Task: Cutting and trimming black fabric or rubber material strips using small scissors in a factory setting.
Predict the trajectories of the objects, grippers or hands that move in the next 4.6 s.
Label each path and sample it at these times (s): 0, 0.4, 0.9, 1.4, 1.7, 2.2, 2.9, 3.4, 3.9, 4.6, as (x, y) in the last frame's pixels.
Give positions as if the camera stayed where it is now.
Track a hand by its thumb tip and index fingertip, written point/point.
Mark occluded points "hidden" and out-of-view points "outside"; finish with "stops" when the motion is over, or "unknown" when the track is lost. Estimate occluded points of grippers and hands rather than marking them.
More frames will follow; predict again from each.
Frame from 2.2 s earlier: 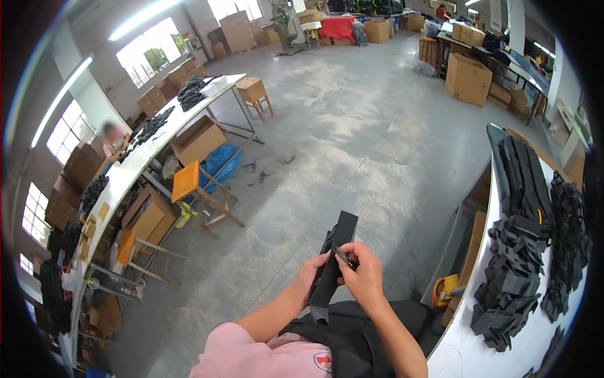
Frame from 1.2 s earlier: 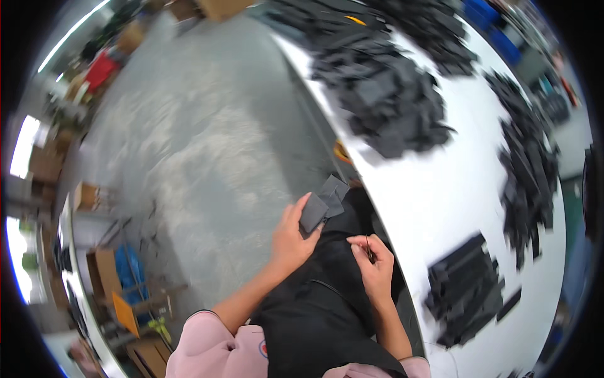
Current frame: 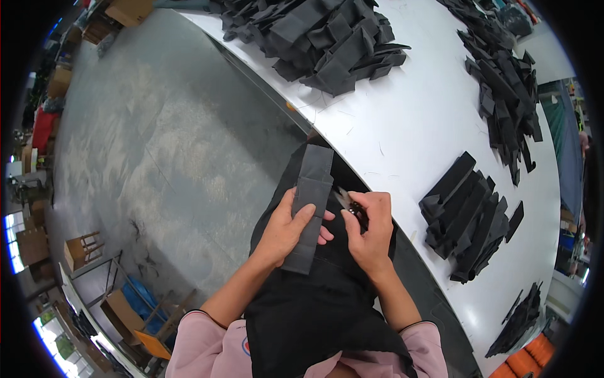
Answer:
small thread snips with orange cord: (352, 206) (338, 201) (340, 200) (338, 204) (334, 201) (324, 201) (343, 200) (351, 222) (333, 216) (323, 218)
left hand: (313, 204)/(314, 191) (318, 208)/(315, 193) (318, 210)/(316, 195) (315, 209)/(313, 193) (317, 211)/(315, 195) (316, 212)/(316, 195) (317, 207)/(319, 195) (311, 198)/(311, 188) (313, 201)/(312, 185) (312, 219)/(313, 206)
right hand: (349, 211)/(356, 194) (340, 207)/(342, 190) (343, 208)/(345, 194) (340, 209)/(344, 195) (341, 210)/(340, 193) (334, 213)/(332, 193) (332, 207)/(339, 194) (344, 228)/(354, 212) (338, 223)/(341, 211) (329, 225)/(331, 212)

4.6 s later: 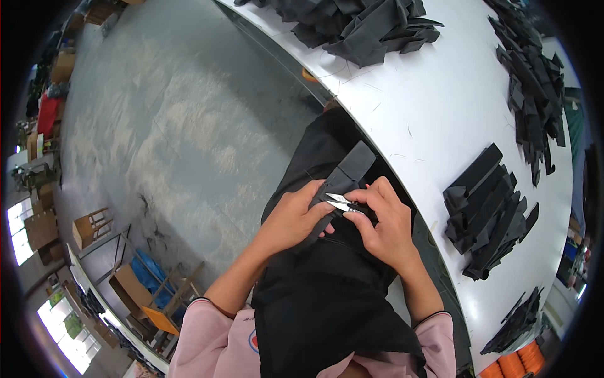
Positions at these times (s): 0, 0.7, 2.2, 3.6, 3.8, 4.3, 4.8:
small thread snips with orange cord: (344, 204) (344, 211) (382, 205) (353, 189) (396, 150) (341, 225) (331, 231)
black sewn fabric strip: (335, 189) (334, 201) (341, 198) (335, 202) (329, 193) (295, 162) (299, 162)
left hand: (332, 203)/(332, 188) (334, 211)/(338, 199) (337, 205)/(344, 188) (332, 210)/(334, 188) (326, 200)/(329, 181) (287, 151)/(298, 151) (292, 149)/(302, 150)
right hand: (350, 212)/(353, 198) (349, 217)/(353, 205) (380, 211)/(390, 199) (355, 186)/(350, 161) (375, 137)/(372, 144) (340, 231)/(345, 218) (332, 237)/(336, 225)

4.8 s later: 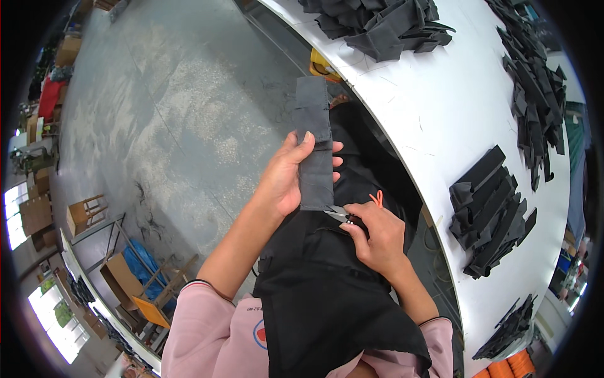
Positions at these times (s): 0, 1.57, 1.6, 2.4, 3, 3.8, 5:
small thread snips with orange cord: (343, 216) (326, 225) (327, 225) (363, 200) (334, 225) (349, 209) (352, 211)
black sewn fabric strip: (315, 146) (308, 150) (309, 150) (316, 147) (319, 142) (325, 146) (330, 152)
left hand: (310, 131)/(318, 134) (305, 139)/(309, 138) (305, 139)/(309, 138) (308, 136)/(321, 135) (320, 131)/(325, 127) (326, 135)/(327, 127) (333, 144)/(333, 132)
right hand: (344, 224)/(350, 210) (327, 229)/(332, 219) (329, 229)/(333, 220) (339, 196)/(341, 188) (334, 224)/(328, 214) (352, 214)/(354, 196) (352, 216)/(356, 200)

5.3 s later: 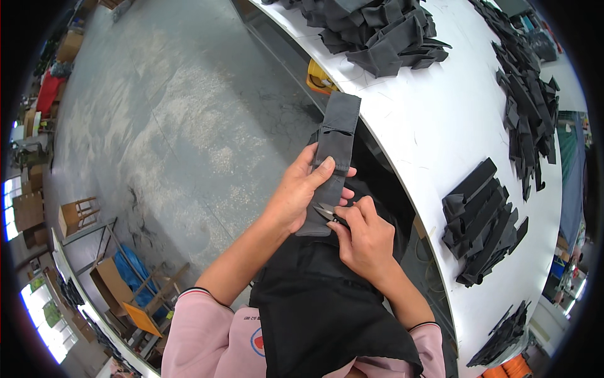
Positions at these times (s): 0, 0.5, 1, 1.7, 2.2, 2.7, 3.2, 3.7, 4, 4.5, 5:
small thread snips with orange cord: (332, 216) (359, 206) (387, 178) (375, 212) (359, 224) (363, 225) (347, 217) (363, 238) (356, 241) (360, 201) (381, 216)
black sewn fabric strip: (332, 163) (326, 169) (335, 202) (315, 233) (317, 235) (319, 235) (319, 235) (310, 210) (336, 201) (337, 201) (333, 207)
left hand: (333, 157)/(334, 147) (319, 152)/(331, 157) (330, 216)/(324, 180) (325, 220)/(324, 208) (329, 220)/(330, 208) (333, 222)/(334, 209) (334, 229)/(338, 211) (317, 163)/(313, 182) (330, 158)/(332, 164) (323, 215)/(331, 204) (327, 204)/(328, 206)
right hand: (336, 224)/(340, 212) (357, 215)/(366, 204) (372, 165)/(369, 175) (358, 207)/(358, 199) (359, 231)/(365, 218) (360, 229)/(367, 217) (350, 223)/(355, 212) (351, 246)/(359, 223) (350, 230)/(347, 220) (341, 203)/(345, 209) (375, 220)/(388, 206)

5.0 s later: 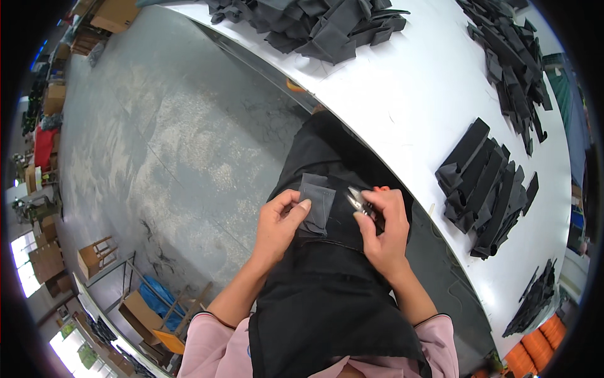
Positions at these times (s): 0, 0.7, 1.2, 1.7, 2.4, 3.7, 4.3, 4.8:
small thread snips with orange cord: (362, 205) (346, 207) (342, 211) (375, 219) (359, 216) (334, 232) (342, 229) (374, 228)
black sewn fabric strip: (316, 204) (324, 209) (323, 208) (326, 208) (307, 210) (318, 213) (319, 212) (330, 209)
left hand: (309, 202)/(311, 204) (319, 211)/(319, 212) (326, 216)/(324, 215) (319, 204)/(318, 213) (308, 195)/(318, 198) (316, 195)/(325, 199) (319, 194)/(327, 199) (326, 190)/(336, 190)
right hand: (359, 210)/(367, 193) (350, 214)/(354, 198) (345, 216)/(347, 203) (365, 223)/(372, 202) (348, 222)/(357, 204) (335, 238)/(342, 228) (336, 235)/(345, 226) (360, 228)/(356, 231)

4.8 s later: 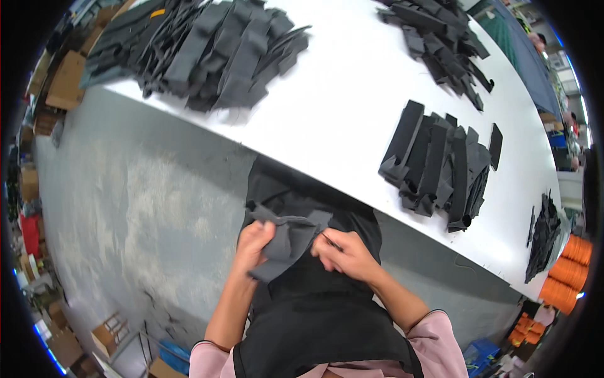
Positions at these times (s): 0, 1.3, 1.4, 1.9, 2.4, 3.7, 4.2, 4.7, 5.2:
small thread snips with orange cord: (332, 244) (411, 146) (409, 149) (392, 158) (374, 168) (335, 212) (337, 211) (328, 218) (323, 218)
black sewn fabric strip: (288, 238) (307, 86) stops
black sewn fabric strip: (403, 137) (398, 141) (396, 137) (360, 148) (347, 176) (306, 221) stops
left hand: (274, 224)/(286, 220) (390, 144)/(381, 122) (387, 158)/(373, 129) (347, 189)/(346, 146) (330, 185)/(334, 169) (300, 187)/(298, 205) (301, 184)/(306, 209) (296, 185)/(297, 207) (297, 186)/(294, 206)
right hand: (319, 248)/(317, 251) (399, 140)/(408, 133) (392, 146)/(395, 137) (344, 167)/(358, 155) (360, 179)/(358, 155) (339, 217)/(341, 201) (338, 221)/(342, 204) (333, 222)/(334, 209) (327, 224)/(328, 209)

